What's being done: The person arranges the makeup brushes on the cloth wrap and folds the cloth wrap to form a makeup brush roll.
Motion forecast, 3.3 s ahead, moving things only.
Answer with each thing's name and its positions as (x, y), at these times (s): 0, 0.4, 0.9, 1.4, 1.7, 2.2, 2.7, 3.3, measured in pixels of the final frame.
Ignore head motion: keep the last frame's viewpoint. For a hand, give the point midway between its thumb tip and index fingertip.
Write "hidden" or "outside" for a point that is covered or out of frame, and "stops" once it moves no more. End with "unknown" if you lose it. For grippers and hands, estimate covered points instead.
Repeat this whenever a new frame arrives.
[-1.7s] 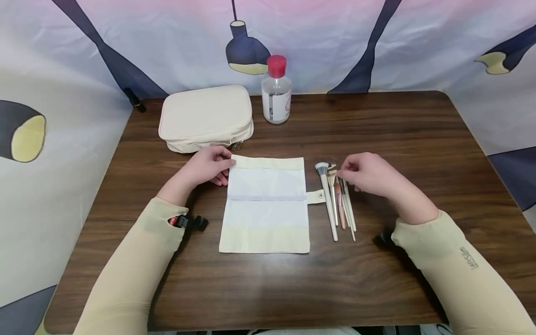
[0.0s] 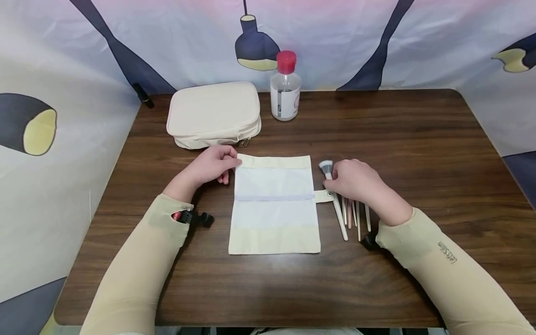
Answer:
white makeup brush with gray bristles: (336, 200) (337, 194) (336, 187) (331, 183) (328, 181) (326, 178) (320, 176) (299, 171)
right hand: (327, 184) (328, 179) (330, 172) (327, 168) (324, 165) (318, 163) (314, 157) (293, 150)

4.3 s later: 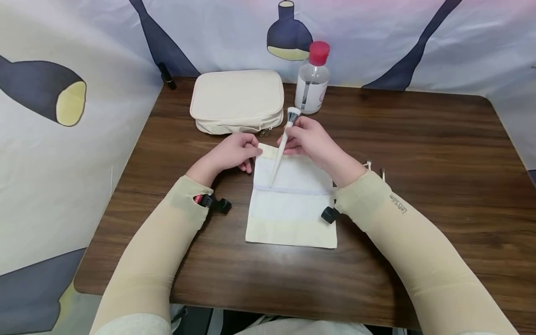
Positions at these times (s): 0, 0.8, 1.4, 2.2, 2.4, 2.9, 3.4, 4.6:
white makeup brush with gray bristles: (281, 148) (272, 160) (269, 176) (267, 186) stops
right hand: (280, 130) (268, 143) (264, 155) (262, 171) (262, 172) (273, 171) (308, 165) (359, 187)

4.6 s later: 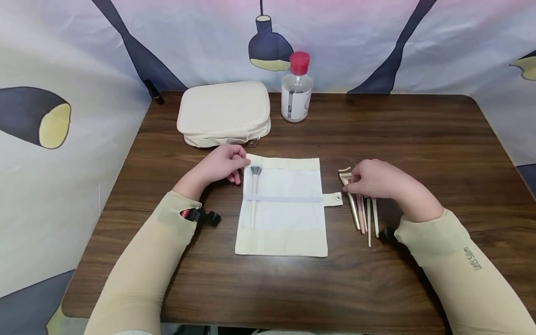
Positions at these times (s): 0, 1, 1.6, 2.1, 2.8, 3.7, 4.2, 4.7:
gold makeup brush with curved head: (352, 200) (349, 188) (344, 178) (341, 168) (323, 165) (282, 165) (280, 167) (277, 179)
right hand: (346, 192) (344, 182) (341, 176) (332, 163) (317, 152) (280, 152) (277, 155) (274, 165)

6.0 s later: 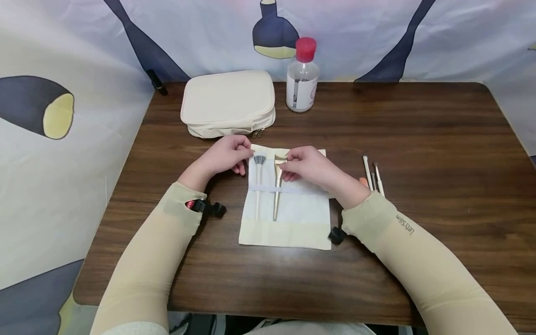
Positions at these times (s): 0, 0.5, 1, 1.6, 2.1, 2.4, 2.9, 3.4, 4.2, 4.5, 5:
right hand: (275, 169) (275, 172) (274, 174) (272, 169) (272, 173) (274, 176) (271, 183) (270, 184) (270, 182) (268, 182) (269, 186)

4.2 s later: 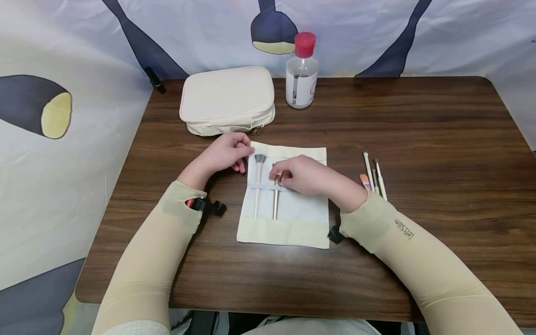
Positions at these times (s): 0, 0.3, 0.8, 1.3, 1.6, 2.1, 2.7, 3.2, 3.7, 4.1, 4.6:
small pink makeup brush: (366, 182) (366, 182) (366, 182) (366, 182) (366, 182) (366, 182) (377, 203) (364, 202) (361, 194) (346, 186) (330, 176)
right hand: (270, 180) (268, 179) (269, 184) (281, 174) (314, 161) (358, 180) (359, 194) (354, 194) (347, 185) (335, 178) (318, 166)

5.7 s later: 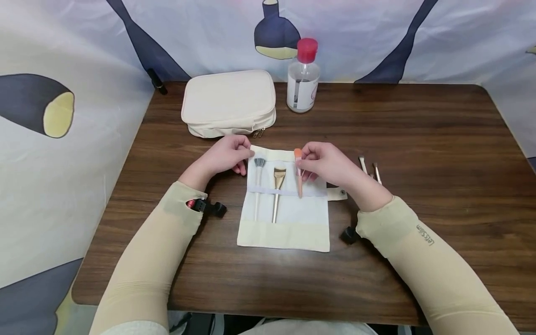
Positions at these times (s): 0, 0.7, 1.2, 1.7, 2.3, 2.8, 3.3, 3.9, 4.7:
small pink makeup brush: (299, 173) (295, 168) (293, 176) (291, 183) (291, 187) (290, 191) (290, 196) stops
right hand: (291, 163) (290, 159) (287, 164) (285, 171) (287, 176) (285, 178) (285, 183) (286, 182) (349, 161)

